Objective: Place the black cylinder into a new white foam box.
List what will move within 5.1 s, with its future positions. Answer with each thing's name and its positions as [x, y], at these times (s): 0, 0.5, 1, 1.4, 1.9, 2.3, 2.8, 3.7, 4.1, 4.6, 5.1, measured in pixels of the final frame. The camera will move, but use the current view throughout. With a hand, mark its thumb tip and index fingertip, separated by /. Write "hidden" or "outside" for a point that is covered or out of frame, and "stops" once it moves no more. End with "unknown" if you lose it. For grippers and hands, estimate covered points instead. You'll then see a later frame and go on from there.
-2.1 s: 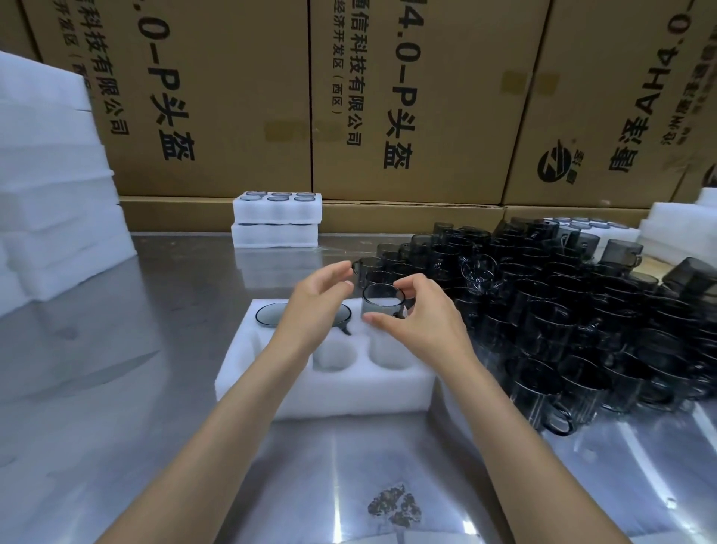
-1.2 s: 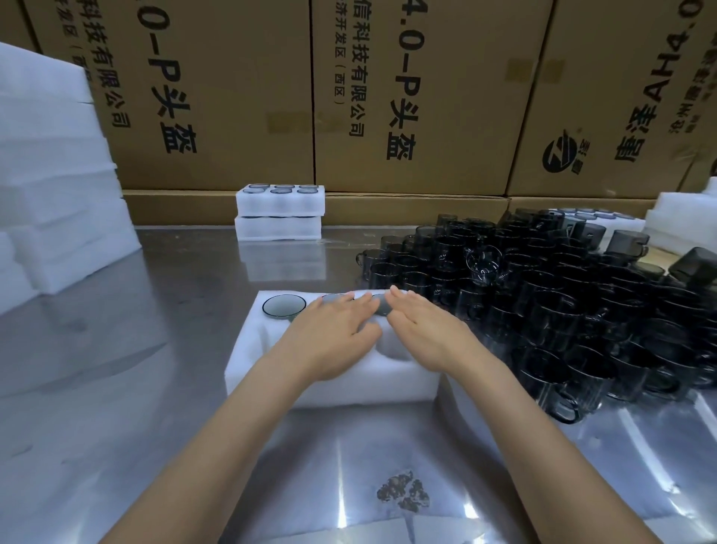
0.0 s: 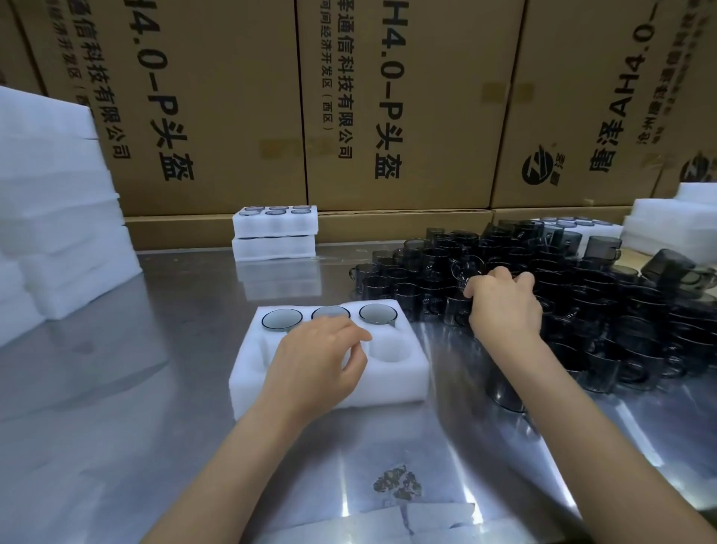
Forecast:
dark glass mug: [484, 294] [354, 316] [284, 302] [269, 334] [266, 344] [267, 352] [273, 360] [276, 341] stops
dark glass mug: [510, 387] [510, 387] [510, 387] [510, 387] [510, 387] [510, 387] [510, 387] [510, 387] [490, 363] [424, 285] [328, 327]
left hand: [355, 347]/[366, 345] [365, 332]/[361, 310] [321, 311]/[273, 279] [292, 365]/[271, 309] [282, 383]/[267, 331] [287, 382]/[269, 303] [288, 403]/[278, 345] [306, 385]/[296, 355] [312, 379]/[293, 355] [312, 371]/[298, 349] [315, 369]/[299, 320]
right hand: [493, 307]/[476, 289] [363, 311]/[325, 298] [266, 320]/[284, 303] [271, 352]/[268, 338] [257, 362]/[250, 335] [283, 342]/[271, 300] [284, 357]/[269, 329] [437, 334]/[437, 326] [435, 327]/[450, 320] [417, 297]/[418, 298] [337, 341]/[335, 341]

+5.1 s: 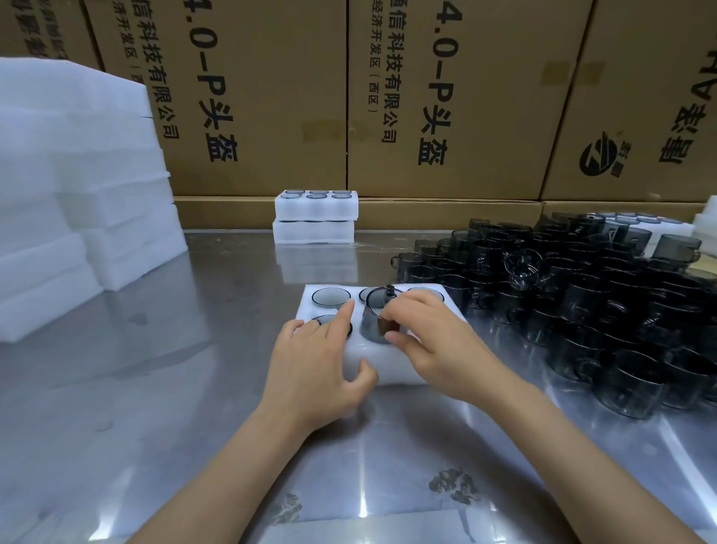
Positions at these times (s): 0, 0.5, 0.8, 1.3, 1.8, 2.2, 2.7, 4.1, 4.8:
dark glass mug: [382, 315] [383, 316] [381, 316] [385, 318] [381, 330] stops
dark glass mug: hidden hidden hidden hidden hidden hidden [564, 290] [439, 320] [441, 320]
left hand: [367, 358]/[348, 306] [366, 357]/[351, 297] [368, 358]/[351, 295] [375, 358]/[364, 288] [380, 375]/[371, 326] [373, 384]/[365, 326] [383, 388]/[382, 330] [384, 390]/[395, 335] [433, 377]/[425, 310]
right hand: [389, 331]/[388, 330] [368, 328]/[379, 328] [383, 334]/[382, 334] [390, 311]/[387, 264] [385, 334]/[378, 302] [401, 300]/[393, 315] [554, 298]/[579, 279] [421, 323]/[428, 286] [453, 317]/[439, 275]

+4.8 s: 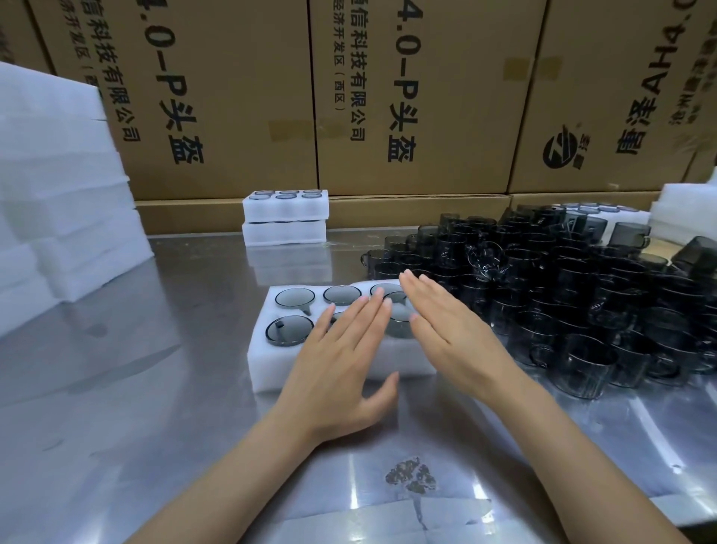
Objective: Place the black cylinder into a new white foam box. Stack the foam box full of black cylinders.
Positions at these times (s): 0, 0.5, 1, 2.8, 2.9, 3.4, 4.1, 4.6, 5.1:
white foam tray: [345, 333] [345, 333] [338, 332] hidden [284, 183] stops
dark glass mug: [295, 298] [295, 298] [285, 294] hidden [262, 169] stops
dark glass mug: [342, 295] [342, 295] [332, 292] hidden [286, 169] stops
dark glass mug: [387, 290] [387, 290] [378, 290] hidden [310, 169] stops
dark glass mug: [289, 331] [289, 331] [278, 326] hidden [257, 173] stops
dark glass mug: [343, 322] [343, 322] [337, 323] hidden [284, 173] stops
dark glass mug: [401, 315] [395, 322] [389, 319] hidden [311, 173] stops
left hand: [392, 372]/[385, 306] [393, 376]/[385, 329] [275, 321]/[286, 324] unknown
right hand: [411, 311]/[398, 271] [396, 325]/[388, 297] [399, 305]/[381, 325] unknown

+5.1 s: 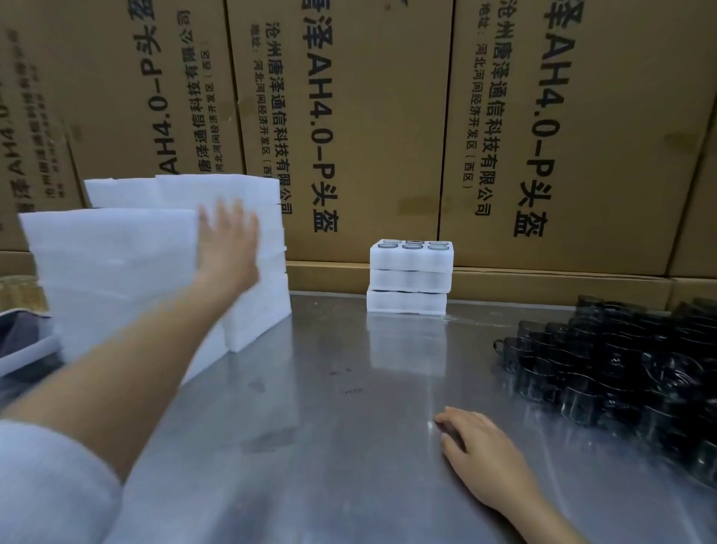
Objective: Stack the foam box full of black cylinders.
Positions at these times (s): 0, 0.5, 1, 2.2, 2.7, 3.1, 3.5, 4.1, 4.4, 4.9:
white foam tray: [118, 232] [98, 219] [375, 392] [536, 463] [553, 475] stops
dark glass mug: hidden hidden hidden hidden [623, 350] [616, 349] [481, 383] [480, 393] [479, 395] [474, 404]
left hand: [247, 254]/[245, 205] [160, 242]/[144, 213] [456, 490]/[450, 413] [454, 416]/[465, 410] [452, 418]/[454, 396] [450, 415]/[453, 394] [452, 416]/[454, 396] [443, 404]/[447, 389] [462, 391]/[456, 347] [486, 436]/[488, 395]
right hand: [440, 426]/[431, 410] [439, 427]/[430, 412] [501, 397]/[487, 398] [623, 459]/[588, 425] [609, 354]/[621, 335] [611, 336]/[609, 348] [492, 384]/[489, 392] [488, 393]/[477, 395] [500, 386]/[480, 351] [484, 406]/[461, 388]

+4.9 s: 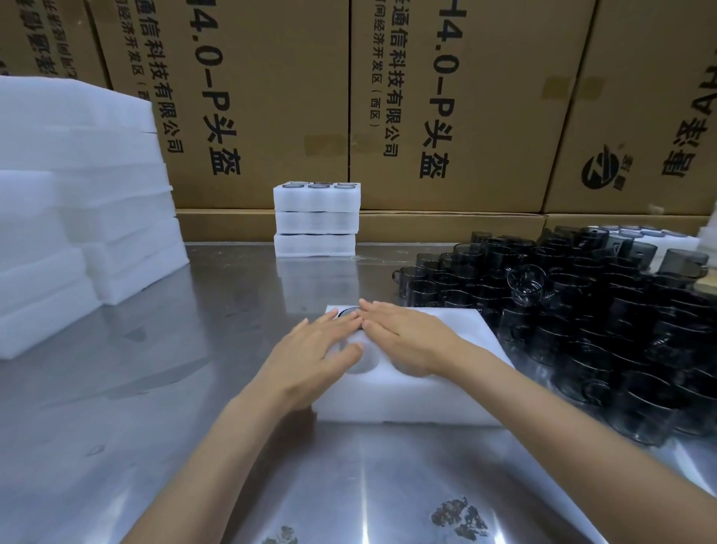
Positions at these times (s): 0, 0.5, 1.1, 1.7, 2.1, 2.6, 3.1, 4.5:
dark glass mug: hidden [457, 298] [454, 268] [409, 313] [409, 318] [410, 322] stops
dark glass mug: hidden hidden hidden hidden hidden hidden [522, 264] [463, 303]
left hand: [358, 343]/[369, 310] [365, 352]/[379, 334] [345, 362]/[378, 340] [335, 359]/[375, 343] [343, 349]/[377, 327] [408, 347]/[418, 315] [403, 327]/[414, 315] [401, 333]/[412, 330]
right hand: [365, 320]/[348, 309] [452, 299]/[449, 301] [465, 263]/[457, 271] [416, 312]/[411, 318] [427, 302]/[401, 290] [420, 328]/[403, 303] [512, 272]/[520, 250] [466, 290]/[456, 293]

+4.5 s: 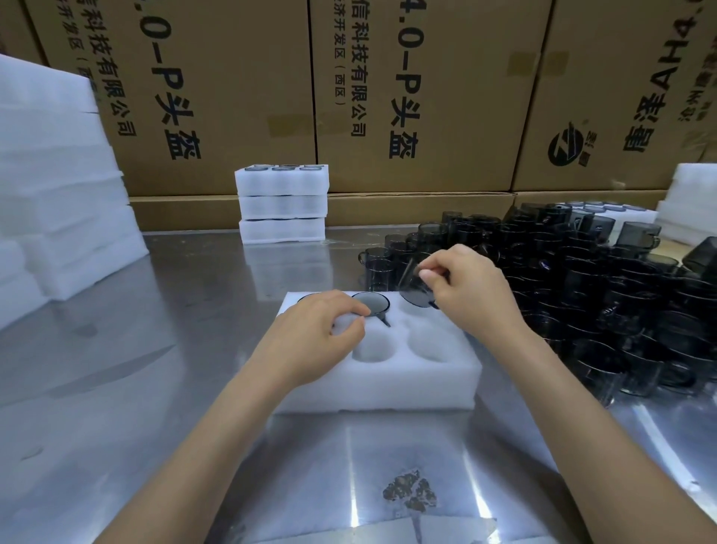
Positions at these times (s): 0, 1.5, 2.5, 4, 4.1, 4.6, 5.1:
dark glass mug: [421, 282] [421, 304] stops
dark glass mug: hidden hidden [477, 262] [297, 327] [298, 326] [307, 340] [308, 346]
left hand: [358, 314]/[371, 311] [377, 304]/[385, 290] [398, 298]/[406, 295] [277, 338]/[303, 312] [276, 335]/[303, 311] [281, 349]/[310, 299] [295, 367]/[315, 319]
right hand: [424, 268]/[415, 271] [435, 274]/[423, 248] [470, 264]/[474, 251] [273, 323]/[286, 332] [272, 324]/[287, 334] [305, 339]/[305, 291] [300, 353]/[306, 312]

